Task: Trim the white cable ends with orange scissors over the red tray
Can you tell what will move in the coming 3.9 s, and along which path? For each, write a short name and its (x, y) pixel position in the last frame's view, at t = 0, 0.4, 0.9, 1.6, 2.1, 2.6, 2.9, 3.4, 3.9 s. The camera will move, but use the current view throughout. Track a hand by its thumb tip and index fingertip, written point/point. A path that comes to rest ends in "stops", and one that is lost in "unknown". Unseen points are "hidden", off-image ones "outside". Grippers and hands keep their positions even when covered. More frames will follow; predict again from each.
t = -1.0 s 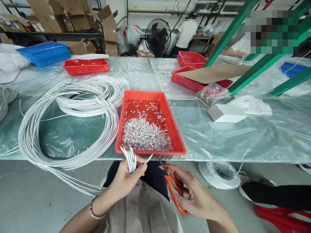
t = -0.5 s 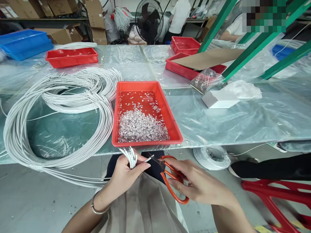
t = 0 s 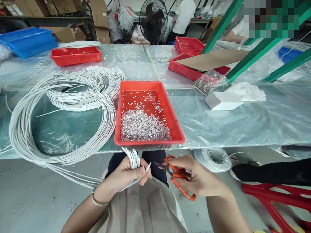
orange-handled scissors: (177, 174) (159, 152) (164, 152) (163, 150) (168, 125) (170, 147) (166, 164) (166, 164) (161, 150)
coiled bundle of white cables: (134, 160) (134, 165) (137, 160) (131, 156) (136, 151) (120, 151) (124, 152) (124, 150) (129, 158)
left hand: (147, 169)/(149, 177) (150, 168)/(151, 171) (152, 167)/(150, 173) (149, 159)/(146, 162) (147, 158)/(149, 156) (137, 150)/(138, 151) (139, 151)/(141, 150) (140, 156)/(142, 161) (146, 159)/(149, 161)
right hand: (167, 179)/(159, 172) (154, 157)/(154, 169) (156, 158)/(154, 166) (153, 154)/(151, 162) (161, 126)/(163, 132) (163, 153)/(158, 139) (164, 167)/(155, 156) (165, 166)/(153, 157) (149, 154)/(152, 163)

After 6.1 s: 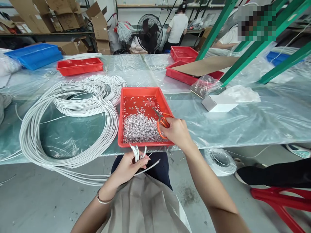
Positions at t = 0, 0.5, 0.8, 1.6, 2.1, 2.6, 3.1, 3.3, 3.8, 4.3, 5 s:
orange-handled scissors: (162, 122) (160, 145) (160, 148) (170, 165) (167, 153) (168, 151) (166, 152) (163, 146) (174, 135) (168, 150) (159, 153)
coiled bundle of white cables: (136, 154) (138, 152) (130, 145) (129, 152) (132, 155) (133, 150) (134, 152) (135, 151) (135, 152) (132, 149) (135, 152)
left hand: (148, 158)/(149, 159) (150, 157)/(151, 160) (144, 148)/(145, 147) (146, 159)/(145, 162) (150, 159)/(149, 161) (149, 154)/(147, 159) (147, 155)/(146, 158) (148, 154)/(147, 156) (150, 157)/(148, 159) (147, 154)/(144, 155) (147, 155)/(148, 155)
right hand: (160, 123)/(166, 130) (153, 147)/(147, 138) (155, 158)/(151, 138) (170, 168)/(161, 163) (151, 156)/(156, 162) (148, 152)/(147, 154) (146, 156)/(146, 156) (150, 150)/(150, 157) (156, 132)/(157, 135) (149, 150)/(149, 148) (150, 153)/(156, 158)

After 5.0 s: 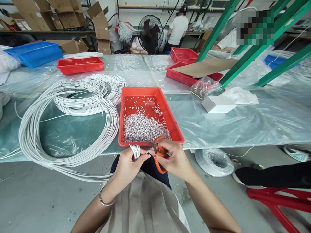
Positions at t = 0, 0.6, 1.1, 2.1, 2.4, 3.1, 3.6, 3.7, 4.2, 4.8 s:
orange-handled scissors: (160, 152) (166, 136) (175, 164) (175, 141) (174, 151) (170, 166) (167, 158) (168, 157) (167, 150) (163, 134)
coiled bundle of white cables: (136, 151) (135, 151) (127, 153) (130, 154) (128, 147) (129, 154) (131, 156) (130, 157) (129, 156) (132, 150)
left hand: (147, 154)/(149, 155) (149, 157)/(145, 160) (142, 157)/(143, 161) (143, 157)/(147, 161) (136, 150)/(144, 153) (146, 159)/(145, 161) (148, 159)/(148, 166) (148, 159)/(149, 164) (147, 153)/(145, 156) (141, 158)/(143, 154)
right hand: (151, 152)/(157, 157) (157, 143)/(161, 135) (172, 167)/(163, 157) (170, 148)/(165, 136) (170, 160)/(163, 143) (170, 169)/(159, 164) (151, 161)/(155, 159) (148, 159)/(154, 159) (148, 159)/(156, 160) (160, 142)/(159, 128)

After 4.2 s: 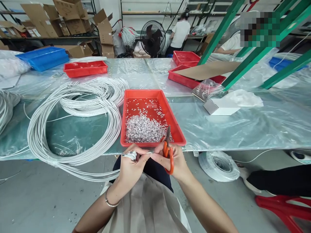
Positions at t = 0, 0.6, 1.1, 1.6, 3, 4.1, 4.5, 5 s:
orange-handled scissors: (168, 150) (165, 135) (162, 166) (166, 165) (162, 163) (160, 160) (161, 159) (160, 157)
coiled bundle of white cables: (131, 155) (134, 150) (128, 149) (128, 149) (129, 151) (132, 158) (132, 154) (132, 151)
left hand: (149, 153)/(147, 155) (143, 157)/(145, 154) (143, 156)/(139, 158) (141, 160)/(141, 162) (144, 156)/(144, 156) (144, 155)/(147, 157) (147, 160)/(147, 165) (146, 159)/(147, 163)
right hand: (149, 158)/(157, 159) (161, 142)/(160, 129) (161, 169)/(152, 158) (168, 168)/(155, 160) (146, 155)/(145, 156) (153, 156)/(154, 160) (145, 162)/(149, 159) (143, 160)/(149, 159)

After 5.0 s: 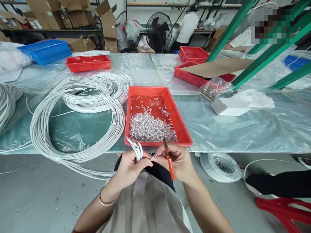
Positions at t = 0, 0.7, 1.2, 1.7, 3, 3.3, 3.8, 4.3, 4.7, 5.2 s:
orange-handled scissors: (169, 159) (168, 124) (177, 155) (182, 161) (182, 161) (183, 156) (177, 158) (180, 154) (177, 154) (165, 119)
coiled bundle of white cables: (138, 151) (140, 136) (137, 148) (138, 151) (137, 148) (141, 148) (141, 152) (139, 149) (140, 152) (138, 143)
left hand: (153, 160)/(153, 164) (146, 139)/(149, 140) (151, 147)/(156, 146) (152, 152)/(158, 149) (153, 154)/(154, 161) (154, 153)/(154, 154) (156, 155)/(159, 155) (156, 153)/(157, 156) (156, 156)/(157, 165) (144, 144)/(151, 146)
right hand: (150, 160)/(156, 160) (164, 130)/(165, 120) (176, 159)/(166, 151) (184, 169)/(173, 162) (182, 164)/(174, 163) (167, 155)/(168, 153) (160, 152)/(161, 156) (157, 152)/(159, 148) (155, 157)/(159, 159) (164, 126)/(163, 118)

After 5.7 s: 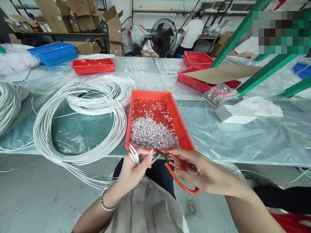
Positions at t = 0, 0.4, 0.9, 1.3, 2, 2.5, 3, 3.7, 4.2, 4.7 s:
orange-handled scissors: (176, 166) (179, 167) (178, 165) (171, 147) (180, 142) (176, 156) (173, 127) (182, 172) (180, 170) (176, 164)
coiled bundle of white cables: (134, 157) (139, 156) (142, 158) (140, 161) (138, 158) (139, 156) (141, 152) (132, 162) (135, 161) (138, 161)
left hand: (150, 156)/(153, 157) (154, 161)/(152, 165) (155, 163)/(157, 173) (156, 162)/(157, 164) (155, 163)/(156, 169) (153, 161)/(156, 167) (150, 155)/(155, 154) (149, 159)/(149, 159) (152, 162)/(150, 167) (154, 162)/(155, 171)
right hand: (176, 172)/(165, 156) (181, 171)/(166, 158) (164, 170)/(167, 170) (161, 155)/(165, 164) (163, 147)/(164, 153) (155, 162)/(154, 162) (162, 127)/(170, 132) (179, 177)/(171, 167) (178, 175)/(167, 168) (160, 164)/(164, 162)

